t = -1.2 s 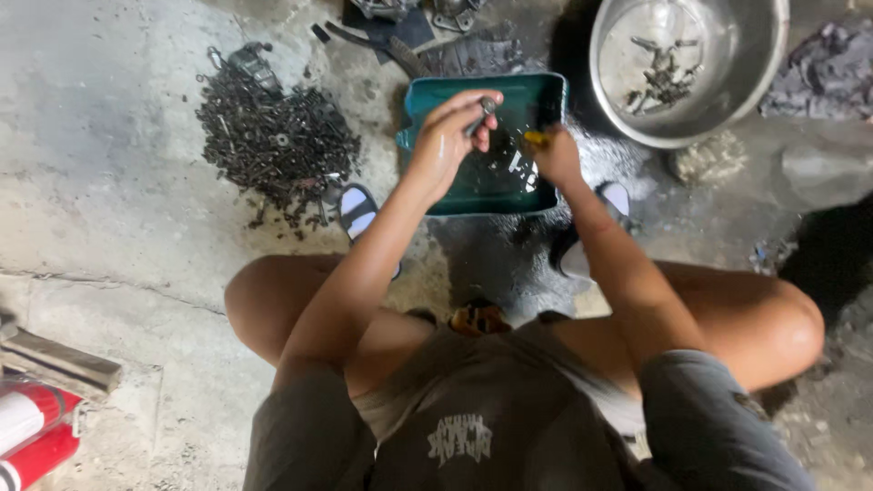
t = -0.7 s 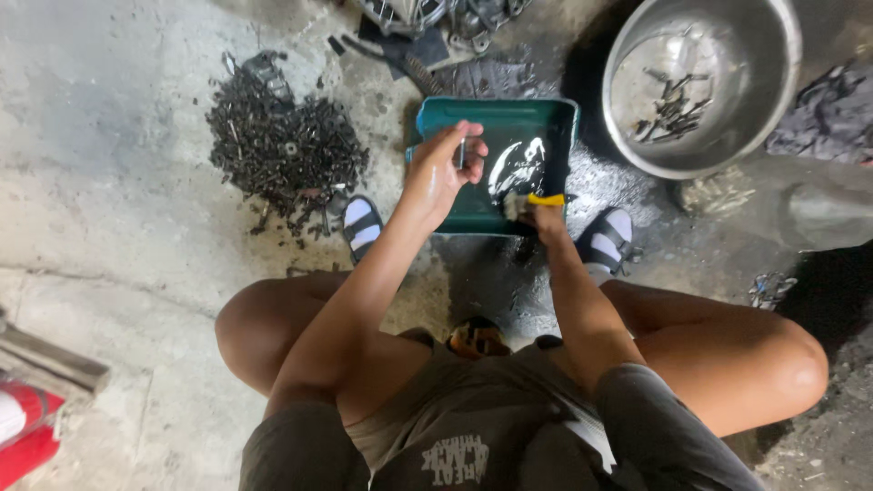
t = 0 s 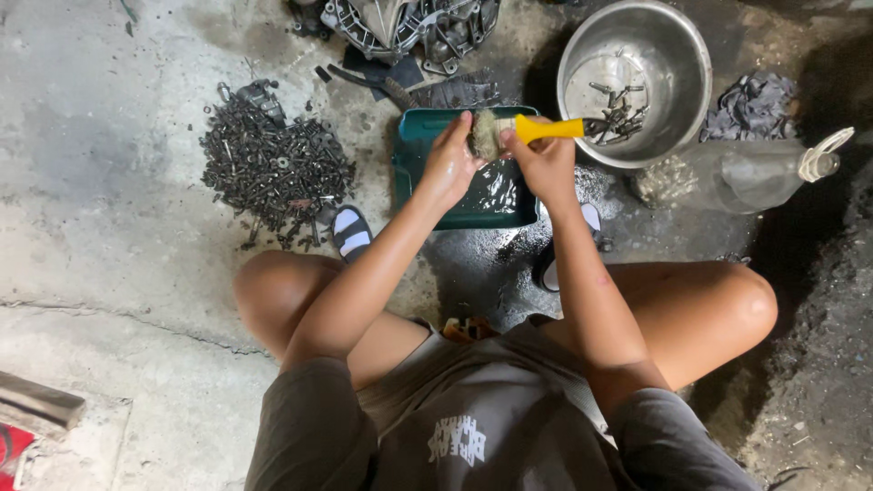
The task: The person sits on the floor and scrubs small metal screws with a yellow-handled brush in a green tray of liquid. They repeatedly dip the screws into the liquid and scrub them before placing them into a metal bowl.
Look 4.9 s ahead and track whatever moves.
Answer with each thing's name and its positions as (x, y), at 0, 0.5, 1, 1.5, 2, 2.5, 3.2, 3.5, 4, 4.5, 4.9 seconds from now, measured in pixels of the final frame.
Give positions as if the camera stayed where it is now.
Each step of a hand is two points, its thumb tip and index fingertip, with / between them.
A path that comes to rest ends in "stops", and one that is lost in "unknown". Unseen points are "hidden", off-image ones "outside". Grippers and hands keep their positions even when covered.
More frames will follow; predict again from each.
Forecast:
yellow-handled brush: (529, 130) (544, 125) (540, 120) (528, 141) (531, 125) (540, 131) (547, 128) (547, 114) (546, 136) (529, 142) (526, 134)
small bunch of metal screws: (464, 140) (478, 137) hidden hidden hidden hidden hidden (490, 147) hidden hidden hidden
left hand: (465, 118)/(483, 119) (467, 111)/(485, 114) (467, 116)/(482, 119) (471, 125)/(474, 132) (474, 114)/(488, 126) (475, 123)/(485, 128) (476, 118)/(492, 116) (481, 123)/(496, 120) (473, 121)/(479, 125) (474, 124)/(485, 130) (476, 132)/(488, 134)
right hand: (502, 133)/(510, 122) (515, 123)/(526, 108) (512, 117)/(527, 109) (508, 127)/(524, 118) (502, 126)/(520, 117) (510, 125)/(524, 117) (510, 126)/(525, 116) (520, 112)/(534, 102) (515, 125)/(529, 117) (506, 132)/(518, 124) (508, 124)/(520, 116)

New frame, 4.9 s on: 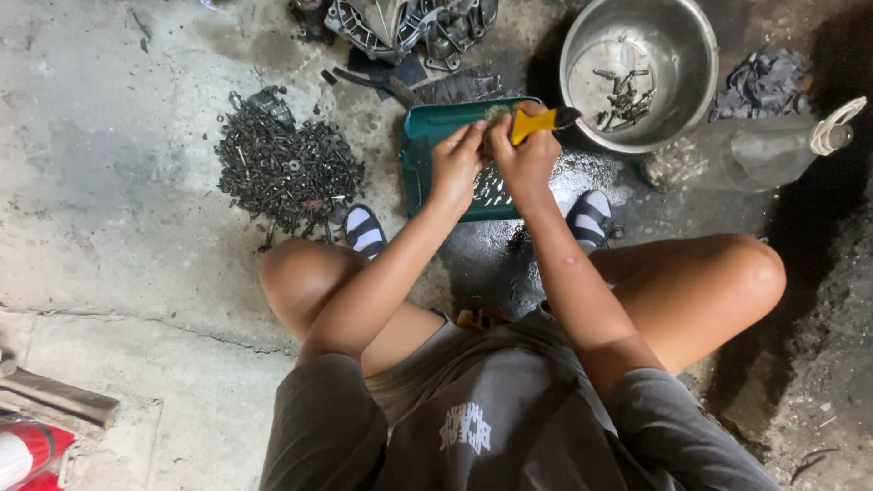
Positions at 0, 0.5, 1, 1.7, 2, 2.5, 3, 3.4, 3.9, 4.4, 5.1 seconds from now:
yellow-handled brush: (529, 123) (572, 111) (550, 129) (553, 131) (593, 120) (641, 133) (519, 162) (520, 173) (506, 151) (526, 136) (516, 169)
small bunch of metal screws: hidden (495, 145) (498, 143) (503, 141) (505, 140) (500, 122) (461, 120) (442, 114) (459, 128) (451, 140) (467, 145)
left hand: (480, 124)/(492, 125) (484, 128)/(491, 133) (483, 122)/(488, 133) (493, 123)/(484, 137) (499, 122)/(483, 133) (487, 101)/(500, 114) (448, 119)/(462, 120) (437, 115)/(449, 135) (458, 116)/(478, 126) (460, 129)/(472, 140) (460, 145)/(465, 146)
right hand: (510, 114)/(523, 106) (540, 108)/(551, 101) (528, 116)/(539, 107) (531, 113)/(541, 105) (559, 107)/(569, 101) (604, 122)/(610, 119) (511, 154)/(517, 141) (512, 172)/(511, 156) (500, 149)/(496, 136) (510, 124)/(510, 117) (508, 162)/(502, 156)

